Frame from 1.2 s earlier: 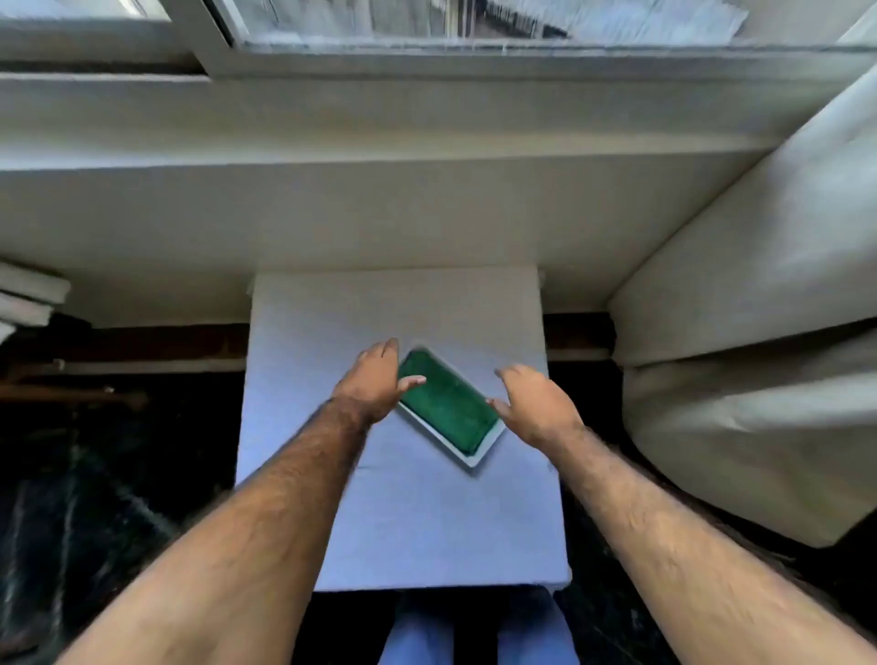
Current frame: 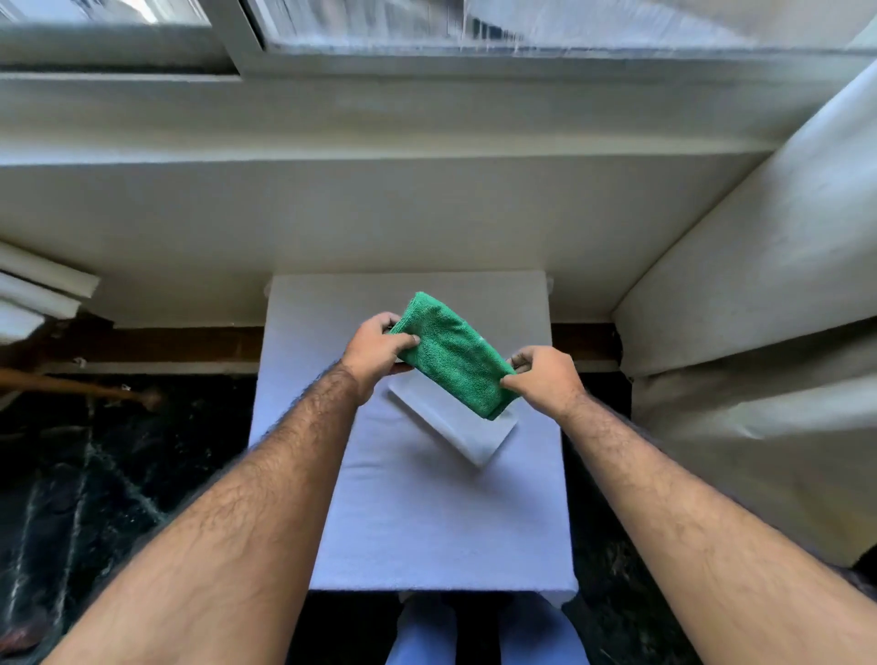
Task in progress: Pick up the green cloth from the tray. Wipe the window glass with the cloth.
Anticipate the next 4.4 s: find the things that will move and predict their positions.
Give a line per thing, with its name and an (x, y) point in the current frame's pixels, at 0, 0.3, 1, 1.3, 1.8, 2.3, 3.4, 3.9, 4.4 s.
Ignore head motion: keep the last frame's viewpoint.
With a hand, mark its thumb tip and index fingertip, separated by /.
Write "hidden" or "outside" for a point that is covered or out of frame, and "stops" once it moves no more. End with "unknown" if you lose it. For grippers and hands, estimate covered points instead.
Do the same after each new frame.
folded green cloth: (455, 355) (482, 243) hidden hidden hidden hidden hidden hidden hidden
left hand: (414, 340)/(412, 332) (419, 224)/(412, 202) unknown
right hand: (506, 385)/(509, 377) (551, 290)/(547, 270) unknown

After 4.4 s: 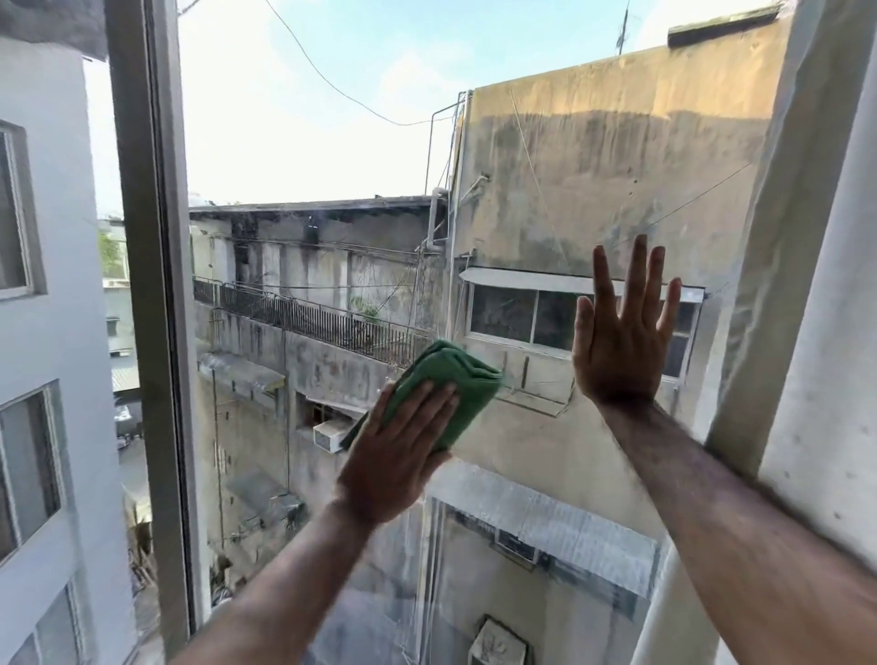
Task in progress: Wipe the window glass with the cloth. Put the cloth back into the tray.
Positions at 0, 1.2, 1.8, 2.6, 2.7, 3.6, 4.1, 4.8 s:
folded green cloth: (432, 404) (332, 112) (425, 349) (422, 354) (438, 351) outside outside outside
left hand: (450, 449)/(448, 393) (384, 119)/(332, 83) (430, 345)/(437, 311) (409, 292)/(432, 267) (410, 294)/(422, 267) (253, 662)/(255, 644) outside outside
right hand: (591, 293)/(615, 242) (589, 296)/(611, 244) (590, 294)/(614, 243) (559, 297)/(599, 254) (502, 322)/(540, 272) (404, 658)/(396, 662) outside outside

